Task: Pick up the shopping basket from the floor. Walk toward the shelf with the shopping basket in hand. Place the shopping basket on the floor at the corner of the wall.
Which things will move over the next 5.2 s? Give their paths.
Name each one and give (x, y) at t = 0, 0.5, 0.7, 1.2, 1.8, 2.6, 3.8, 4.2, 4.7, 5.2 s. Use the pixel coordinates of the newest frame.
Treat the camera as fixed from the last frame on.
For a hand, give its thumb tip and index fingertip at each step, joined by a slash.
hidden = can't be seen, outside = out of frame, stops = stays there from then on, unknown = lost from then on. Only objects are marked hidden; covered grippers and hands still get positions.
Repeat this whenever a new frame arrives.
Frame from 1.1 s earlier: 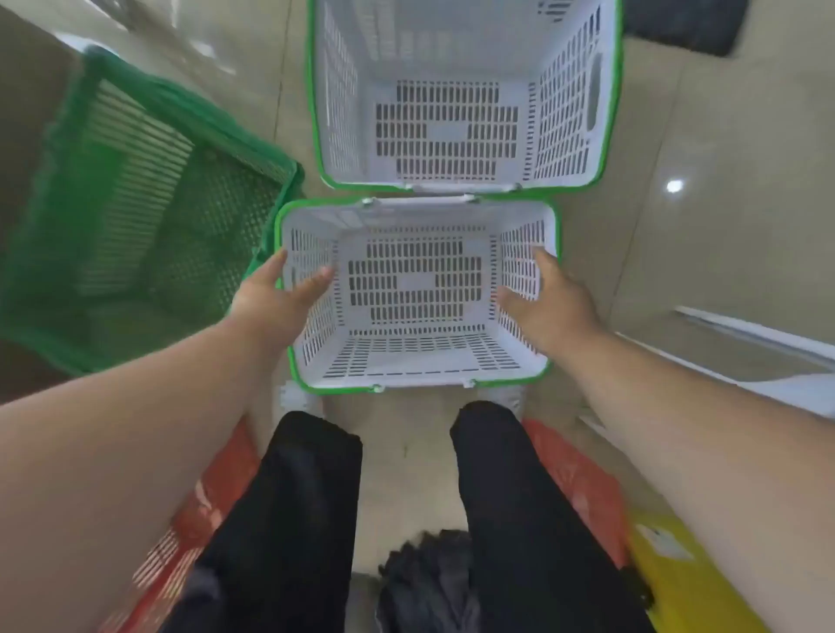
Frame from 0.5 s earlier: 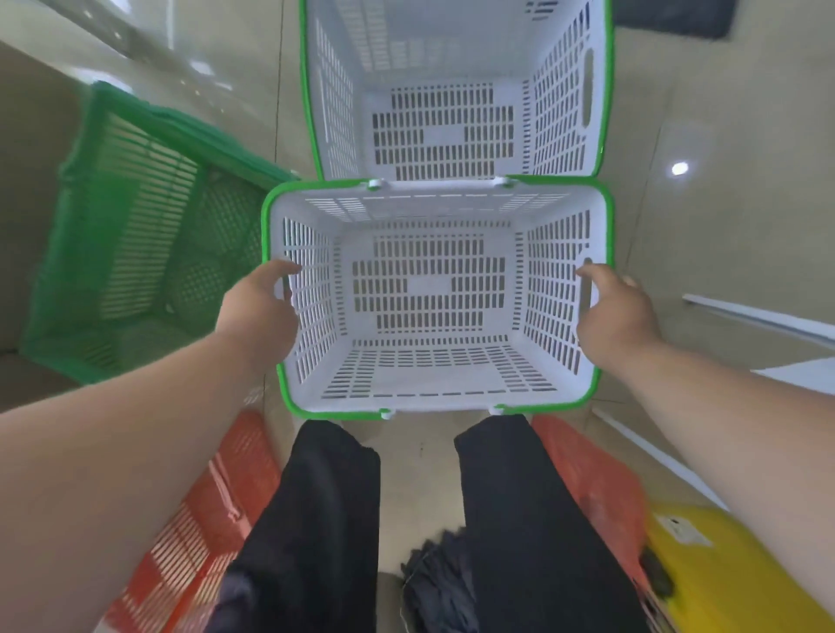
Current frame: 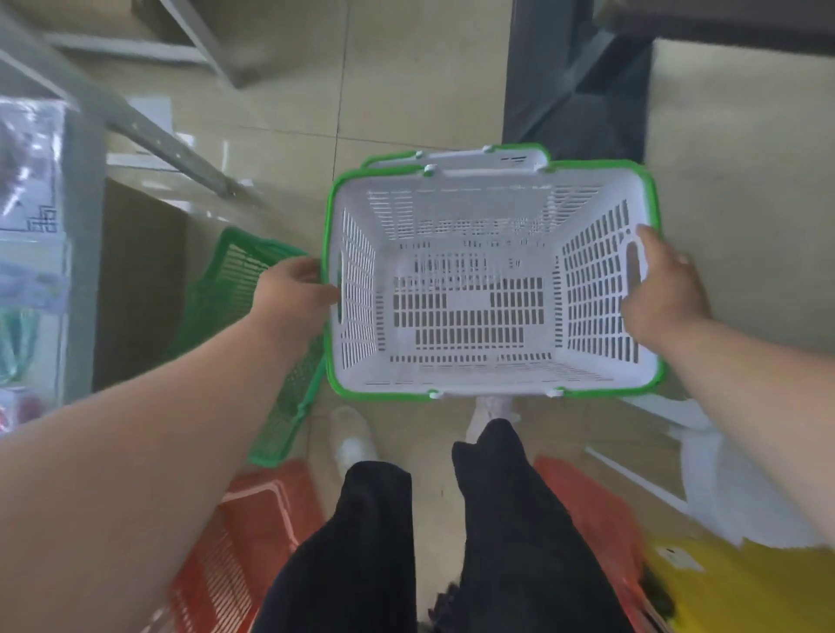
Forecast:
white shopping basket with green handles: (485, 285) (464, 207) (460, 228) (460, 239) (414, 275) (193, 360) (243, 373) (126, 562) outside outside
green shopping basket: (248, 339) (248, 339) (248, 339) (248, 339) (248, 339) hidden hidden hidden hidden outside
left hand: (339, 298)/(321, 269) (344, 232)/(351, 201) (352, 250)/(360, 232) (364, 260)/(360, 244) (292, 324)/(288, 304) (144, 462)/(121, 455) (214, 488)/(208, 479) outside outside outside
right hand: (637, 297)/(643, 230) (574, 209)/(588, 152) (555, 228)/(576, 175) (558, 249)/(573, 199) (571, 263)/(580, 178) (272, 262)/(247, 208) (291, 271)/(286, 260) (144, 408)/(136, 393) (121, 590)/(113, 573) (171, 558)/(159, 538)

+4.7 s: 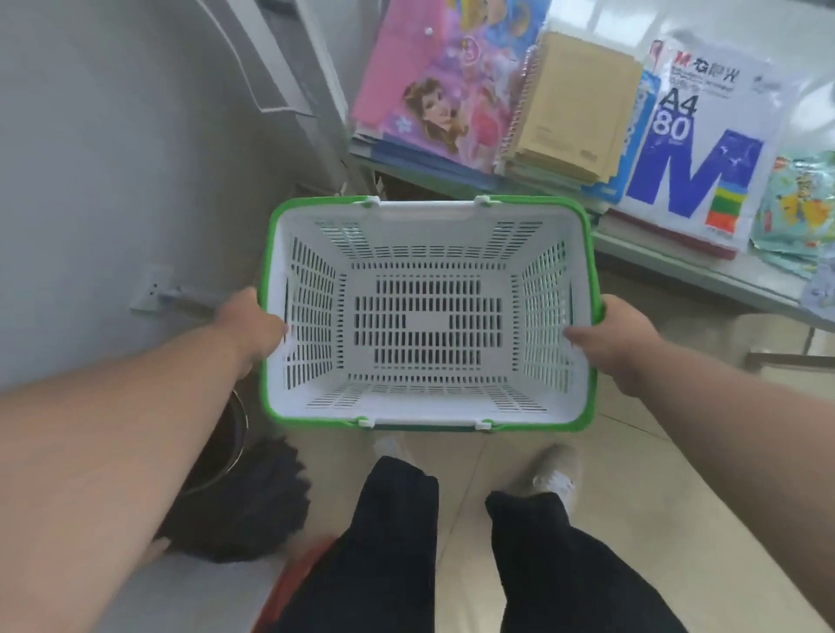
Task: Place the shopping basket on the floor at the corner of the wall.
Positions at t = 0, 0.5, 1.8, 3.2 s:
white shopping basket with green handles: (428, 316) (416, 303) (381, 334) (281, 284)
left hand: (282, 330)/(276, 311) (300, 333)/(289, 320) (284, 391)/(285, 385) (242, 369)/(246, 381)
right hand: (565, 329)/(573, 315) (518, 318)/(529, 301) (485, 305)/(487, 300) (323, 194)/(322, 186)

